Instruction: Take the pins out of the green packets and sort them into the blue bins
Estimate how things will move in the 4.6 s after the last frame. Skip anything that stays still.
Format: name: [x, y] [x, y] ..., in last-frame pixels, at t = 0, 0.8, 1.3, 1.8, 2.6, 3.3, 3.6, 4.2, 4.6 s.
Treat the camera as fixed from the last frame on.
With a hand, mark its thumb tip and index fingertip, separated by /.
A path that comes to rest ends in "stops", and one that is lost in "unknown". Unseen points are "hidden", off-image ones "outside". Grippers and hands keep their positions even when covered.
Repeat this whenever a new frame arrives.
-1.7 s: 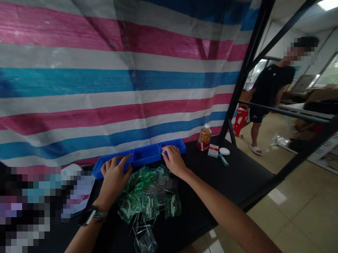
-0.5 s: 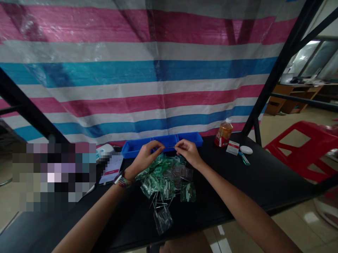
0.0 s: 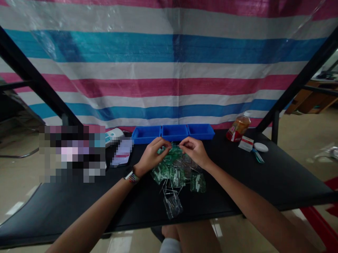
left hand: [170, 148]/[170, 148] [171, 148]/[170, 148] [172, 147]/[168, 155] [168, 145]/[166, 154] [167, 145]/[167, 152] [170, 150]/[168, 158] [171, 151]/[169, 155] [171, 148]/[170, 152] [171, 148]/[171, 148]
right hand: [179, 147]/[181, 147] [179, 145]/[181, 148] [178, 147]/[181, 146] [178, 142]/[181, 145] [173, 194]/[177, 192] [178, 162]/[179, 162] [177, 157]/[179, 156] [177, 148]/[181, 147] [177, 146]/[180, 148]

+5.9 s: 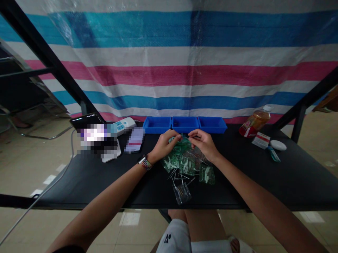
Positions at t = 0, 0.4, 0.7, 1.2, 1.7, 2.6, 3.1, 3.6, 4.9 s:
smartphone on a white stand: [92, 131] [92, 131] [92, 131] [92, 131] [88, 128] [116, 109] [286, 145] [300, 142] [294, 144]
thin metal pin: [186, 137] [186, 137] [186, 137] [189, 136] [188, 127] hidden hidden hidden hidden
left hand: [181, 137]/[181, 142] [181, 138]/[181, 138] [181, 137]/[179, 140] [178, 134]/[178, 140] [117, 128]/[76, 120] [142, 118]/[112, 105] [303, 164]/[275, 135] [313, 159]/[288, 133] [180, 147]/[180, 148]
right hand: [188, 139]/[189, 136] [189, 138]/[190, 136] [188, 138]/[190, 137] [189, 135]/[192, 135] [193, 126]/[192, 123] [222, 162]/[218, 159] [289, 210]/[282, 208] [288, 205]/[280, 202] [189, 177]/[189, 178]

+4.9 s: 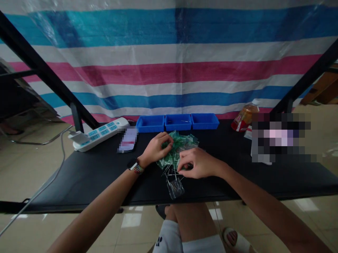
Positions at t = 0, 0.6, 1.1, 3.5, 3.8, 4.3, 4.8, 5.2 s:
thin metal pin: hidden hidden [173, 156] hidden [178, 139] stops
right hand: [181, 172]/[182, 173] [172, 172]/[174, 172] [174, 159]/[172, 158] [202, 127]/[196, 129] [182, 142]/[181, 140] [184, 141]/[186, 147] [182, 144]/[183, 142] [182, 141]/[183, 142]

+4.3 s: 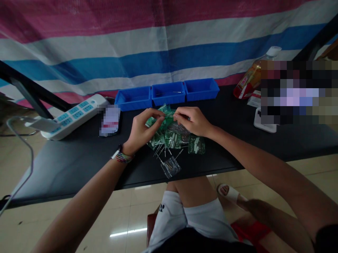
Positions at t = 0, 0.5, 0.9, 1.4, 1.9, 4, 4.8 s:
left hand: [164, 120]/[163, 119] [162, 118]/[161, 121] [163, 119]/[162, 118] [160, 117]/[159, 120] [162, 119]/[159, 122] [161, 130]/[164, 132] [161, 127]/[163, 130]
right hand: [174, 117]/[178, 124] [172, 120]/[174, 118] [172, 116]/[174, 118] [171, 119]/[172, 116] [171, 116]/[173, 119] unknown

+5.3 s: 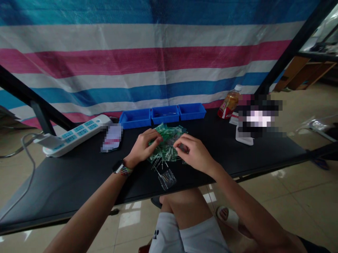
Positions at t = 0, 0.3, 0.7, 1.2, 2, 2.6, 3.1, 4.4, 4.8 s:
thin metal pin: [171, 146] [163, 129] [164, 131] [163, 131] [165, 132] [171, 114] hidden hidden hidden
left hand: [161, 138]/[161, 144] [159, 134]/[158, 137] [160, 135]/[160, 135] [158, 132]/[156, 136] [158, 132]/[158, 141] [157, 132]/[156, 142] [157, 133]/[156, 143] [160, 136]/[158, 142] [160, 136]/[158, 139]
right hand: [178, 149]/[175, 150] [168, 130]/[168, 129] [167, 132]/[168, 130] [167, 133]/[168, 131] [165, 134]/[169, 131] [177, 116]/[176, 109] [176, 141]/[177, 141] [168, 139]/[168, 139] [168, 135]/[168, 134]

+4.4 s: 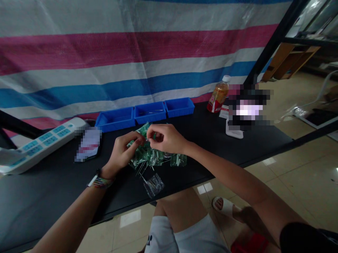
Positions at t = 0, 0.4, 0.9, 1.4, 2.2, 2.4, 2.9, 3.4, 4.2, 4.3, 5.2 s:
thin metal pin: [147, 139] [146, 135] [146, 133] [145, 130] [153, 112] hidden hidden hidden hidden hidden hidden
left hand: [142, 138]/[142, 145] [142, 139]/[140, 142] [139, 136]/[138, 138] [138, 133]/[136, 141] [135, 133]/[132, 145] [136, 134]/[132, 146] [136, 135]/[133, 145] [137, 135]/[135, 144] [139, 136]/[138, 145] [139, 136]/[138, 145] [143, 140]/[142, 145]
right hand: [150, 142]/[150, 141] [151, 137]/[152, 136] [149, 134]/[153, 136] [148, 131]/[150, 129] [162, 117]/[154, 111] [157, 123]/[153, 125] [178, 146]/[179, 148] [178, 148]/[177, 147] [183, 138]/[171, 143] [179, 137]/[166, 143] [144, 136]/[150, 131]

